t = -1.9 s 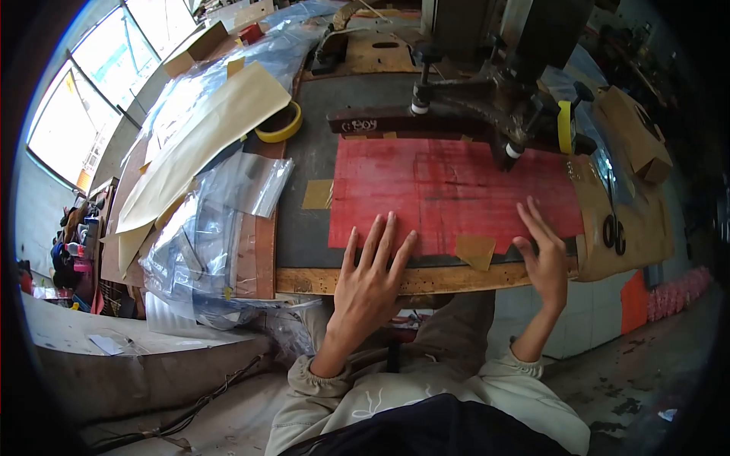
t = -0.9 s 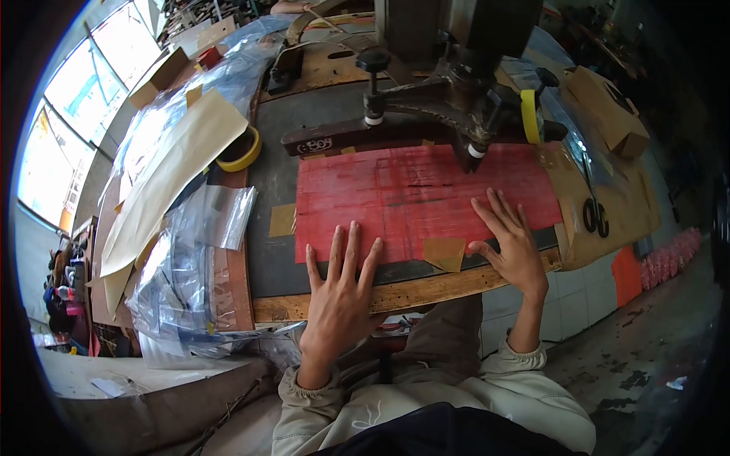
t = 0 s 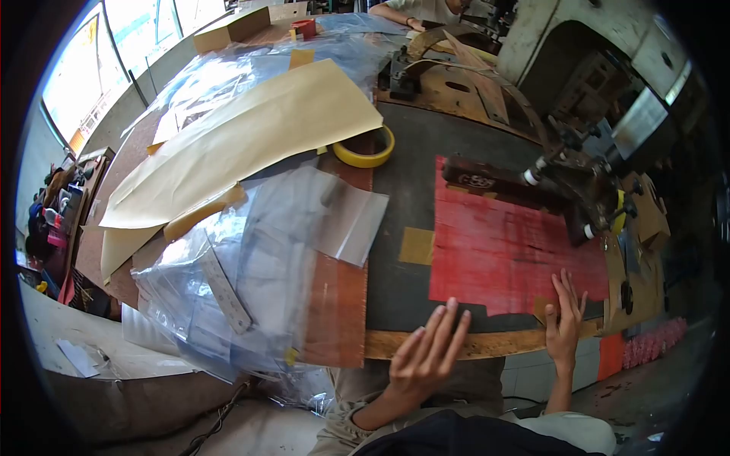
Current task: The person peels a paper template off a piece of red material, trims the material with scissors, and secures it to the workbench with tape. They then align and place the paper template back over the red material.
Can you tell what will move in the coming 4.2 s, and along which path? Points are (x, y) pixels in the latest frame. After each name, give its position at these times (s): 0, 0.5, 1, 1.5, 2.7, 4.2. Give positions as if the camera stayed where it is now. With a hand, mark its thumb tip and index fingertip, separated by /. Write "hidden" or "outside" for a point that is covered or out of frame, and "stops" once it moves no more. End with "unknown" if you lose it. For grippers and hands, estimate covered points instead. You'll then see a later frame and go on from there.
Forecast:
left hand: (450, 335)/(463, 312) (447, 337)/(462, 314) (452, 347)/(479, 314) (454, 350)/(480, 319) (448, 355)/(479, 306) (444, 354)/(474, 303)
right hand: (547, 303)/(556, 278) (549, 298)/(556, 278) (550, 302)/(561, 281) (549, 307)/(560, 284) (546, 311)/(560, 280) (580, 307)/(572, 309)

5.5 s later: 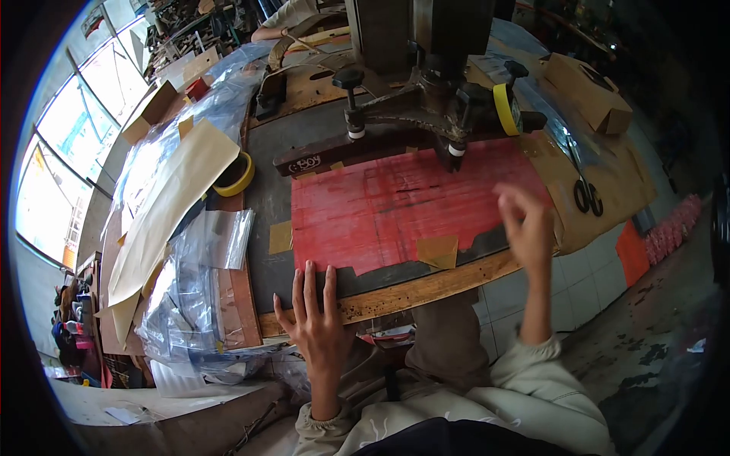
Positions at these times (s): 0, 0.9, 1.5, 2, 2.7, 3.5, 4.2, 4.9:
cream paper template: (169, 205) (169, 205) (169, 205) (169, 205) (169, 205) (160, 213) (131, 194) (90, 172)
left hand: (343, 313)/(331, 269) (342, 312)/(332, 269) (350, 313)/(330, 270) (347, 318)/(327, 271) (281, 327)/(263, 282) (142, 298)/(134, 277) (76, 281)/(75, 278) unknown
right hand: (507, 198)/(502, 190) (522, 163)/(514, 141) (529, 171)/(519, 155) (508, 201)/(497, 188) (477, 234)/(464, 221) (478, 234)/(464, 223) (477, 237)/(466, 225) (445, 261)/(426, 251)

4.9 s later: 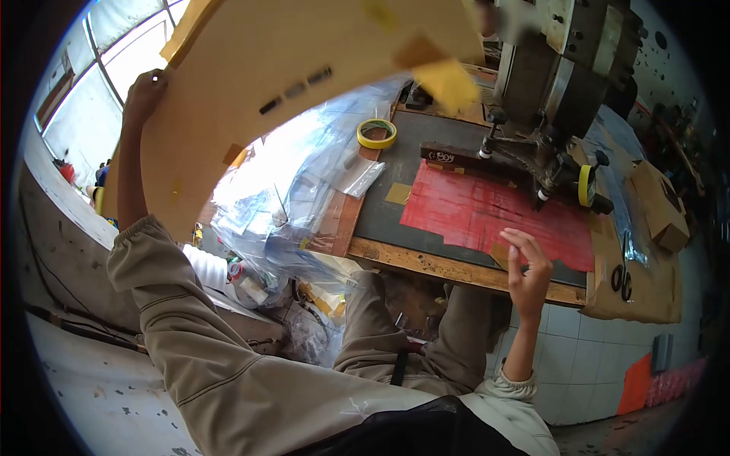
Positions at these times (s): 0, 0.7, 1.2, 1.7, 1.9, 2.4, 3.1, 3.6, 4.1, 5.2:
cream paper template: (257, 63) (371, 152) (469, 194) (475, 250) (467, 260) (442, 259) (420, 231) (419, 217) (416, 214) (409, 201)
left hand: (162, 80)/(161, 75) (344, 201)/(345, 191) (414, 347)/(434, 323) (343, 201)/(328, 190) (337, 198)/(320, 180) (291, 187)/(283, 167) (262, 173)/(262, 160) (271, 177)/(272, 166) (276, 182)/(278, 173) (270, 154)/(273, 145)
right hand: (515, 247)/(507, 235) (468, 280)/(469, 261) (613, 273)/(609, 260) (607, 280)/(604, 269) (597, 289)/(598, 278) (588, 275)/(594, 260) (567, 244)/(568, 239) (559, 229)/(561, 220) stops

